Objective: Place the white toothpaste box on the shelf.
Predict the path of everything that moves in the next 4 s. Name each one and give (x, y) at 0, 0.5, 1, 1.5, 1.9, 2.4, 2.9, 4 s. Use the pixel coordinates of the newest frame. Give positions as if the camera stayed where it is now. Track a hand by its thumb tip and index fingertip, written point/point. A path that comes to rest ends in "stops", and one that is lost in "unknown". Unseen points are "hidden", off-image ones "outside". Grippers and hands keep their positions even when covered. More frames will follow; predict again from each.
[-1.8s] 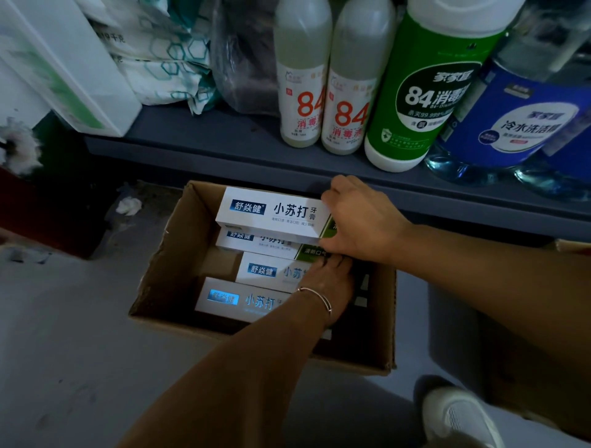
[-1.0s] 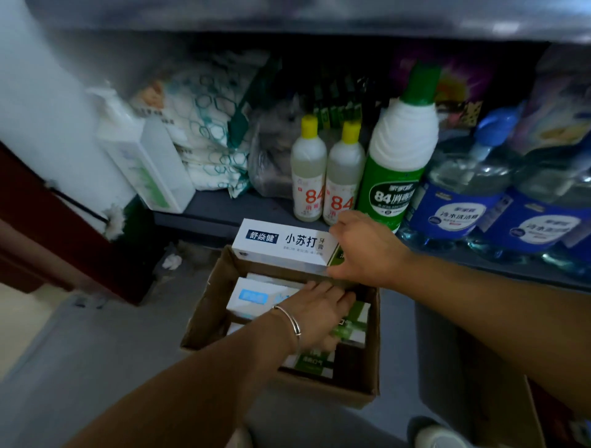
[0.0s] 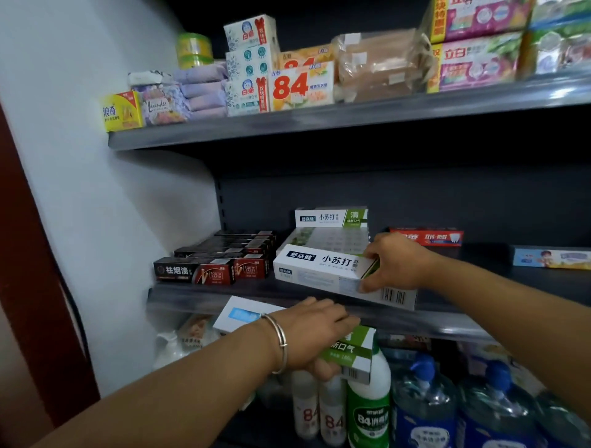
white and green toothpaste box: (344, 275) (336, 223) (329, 211) (328, 218) stops
white and green toothpaste box: (295, 336) (303, 273) (313, 269) (314, 258) (317, 251) (317, 241) stops
left hand: (339, 356)/(365, 307) (340, 285)/(357, 246) (342, 293)/(354, 257) (337, 275)/(350, 244) (339, 269)/(353, 238) (339, 261)/(354, 227) (340, 254)/(353, 223) (342, 262)/(357, 228)
right hand: (356, 288)/(366, 270) (344, 234)/(353, 217) (344, 219)/(346, 197) (343, 225)/(337, 202) (340, 227)/(335, 202) (340, 218)/(333, 205) (341, 217)/(335, 206) (343, 215)/(338, 203)

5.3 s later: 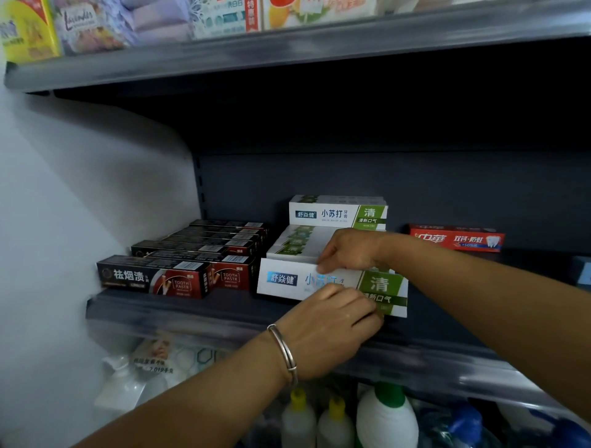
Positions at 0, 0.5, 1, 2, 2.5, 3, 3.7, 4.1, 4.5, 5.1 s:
white and green toothpaste box: hidden hidden outside outside outside outside (407, 276) (382, 228) (367, 216) (337, 227)
white and green toothpaste box: hidden hidden hidden outside outside outside (320, 348) (321, 296) (322, 302) (322, 306)
left hand: (365, 327)/(379, 319) (348, 352)/(359, 341) (323, 438)/(332, 423) outside outside outside (299, 363)/(320, 323) (306, 306)/(326, 281) (306, 310)/(326, 281) (328, 290)/(338, 265)
right hand: (314, 270)/(315, 265) (315, 273)/(321, 279) (311, 291)/(307, 275) outside outside outside (402, 279)/(403, 249) (380, 233)/(387, 214) (367, 223)/(372, 200) (342, 226)/(342, 213)

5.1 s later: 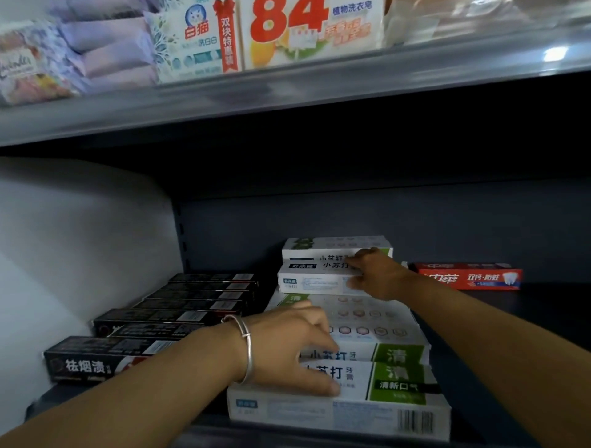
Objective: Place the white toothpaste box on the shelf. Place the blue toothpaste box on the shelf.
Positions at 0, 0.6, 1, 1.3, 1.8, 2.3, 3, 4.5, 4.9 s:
white and green toothpaste box: (338, 397) (336, 384) stops
left hand: (344, 378)/(351, 334) (387, 343)/(383, 321) outside unknown
right hand: (346, 276)/(343, 259) (366, 286)/(358, 264) outside/(566, 409) outside unknown

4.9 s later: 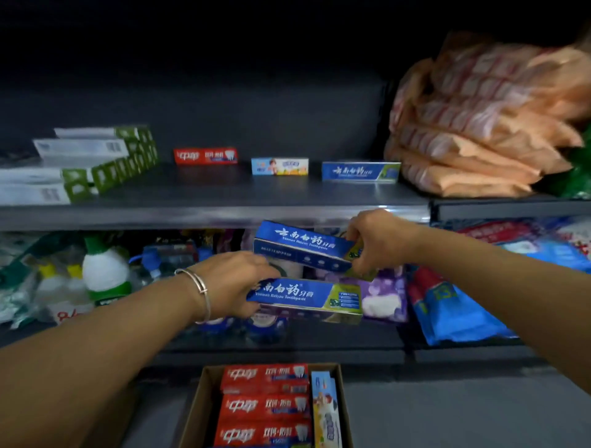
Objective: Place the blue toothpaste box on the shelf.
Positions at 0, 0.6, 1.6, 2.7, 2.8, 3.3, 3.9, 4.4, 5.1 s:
blue toothpaste box: (312, 248) (365, 157) (359, 169) stops
blue toothpaste box: (303, 298) (359, 190) (359, 186) (357, 188) (360, 187) (368, 188) (360, 186) (363, 180) (363, 180)
left hand: (269, 300)/(288, 273) (331, 183)/(349, 159) (338, 179)/(351, 157) (340, 178)/(352, 158) (344, 175)/(355, 156) (335, 171)/(336, 162) (325, 179)/(330, 178) (317, 272)/(320, 274) (274, 432)/(278, 407)
right hand: (353, 270)/(353, 249) (400, 167)/(396, 143) (389, 165)/(378, 162) (365, 157)/(364, 161) (357, 163)/(356, 171) (373, 180)/(361, 167) (368, 177)/(356, 166) (339, 226)/(329, 224) (288, 386)/(286, 376)

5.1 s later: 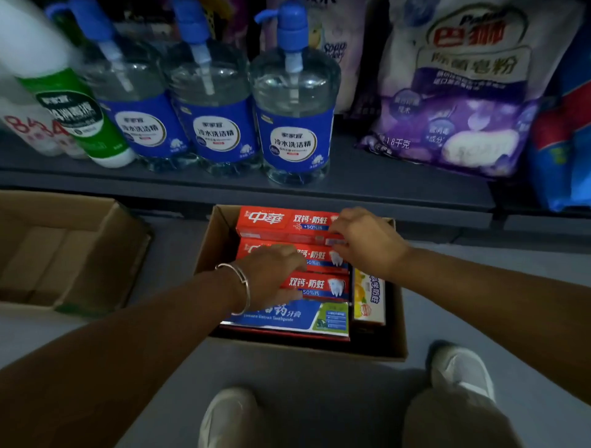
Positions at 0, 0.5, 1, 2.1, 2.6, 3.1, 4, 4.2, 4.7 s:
blue toothpaste box: (284, 317) (276, 312) (374, 299) hidden outside outside outside stops
light blue and yellow children's toothpaste box: (368, 288) (368, 288) (372, 265) outside outside outside outside outside outside
left hand: (303, 286)/(309, 259) (331, 250)/(350, 233) (377, 253)/(396, 254) outside outside outside outside outside outside
right hand: (325, 239)/(322, 226) (304, 325)/(298, 288) (403, 314)/(385, 271) unknown

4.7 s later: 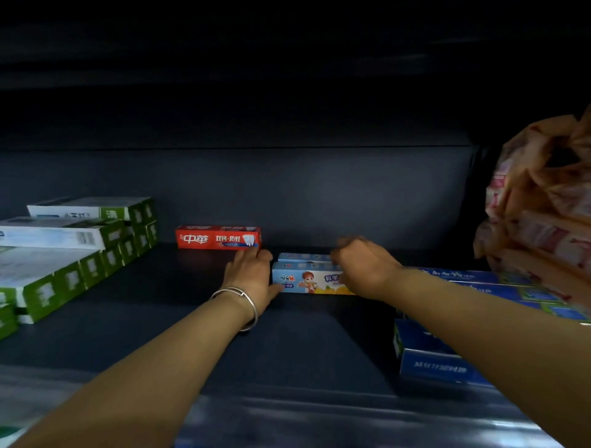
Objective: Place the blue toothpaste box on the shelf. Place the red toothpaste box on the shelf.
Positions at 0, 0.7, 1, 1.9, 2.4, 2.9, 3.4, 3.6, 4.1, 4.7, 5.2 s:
light blue and yellow children's toothpaste box: (316, 279) (315, 274) (318, 265) stops
light blue and yellow children's toothpaste box: hidden hidden hidden outside outside outside outside outside hidden (260, 401) (269, 304)
red toothpaste box: outside outside outside outside outside outside outside outside outside (177, 330) (208, 277)
left hand: (283, 280)/(273, 251) (277, 281)/(270, 260) (273, 318)/(273, 294) outside outside outside outside outside outside (173, 355)/(200, 290) (209, 296)/(228, 254)
right hand: (338, 269)/(330, 254) (337, 271)/(327, 255) (330, 324)/(318, 303) outside outside outside outside outside outside (326, 339)/(321, 289) (310, 295)/(288, 260)

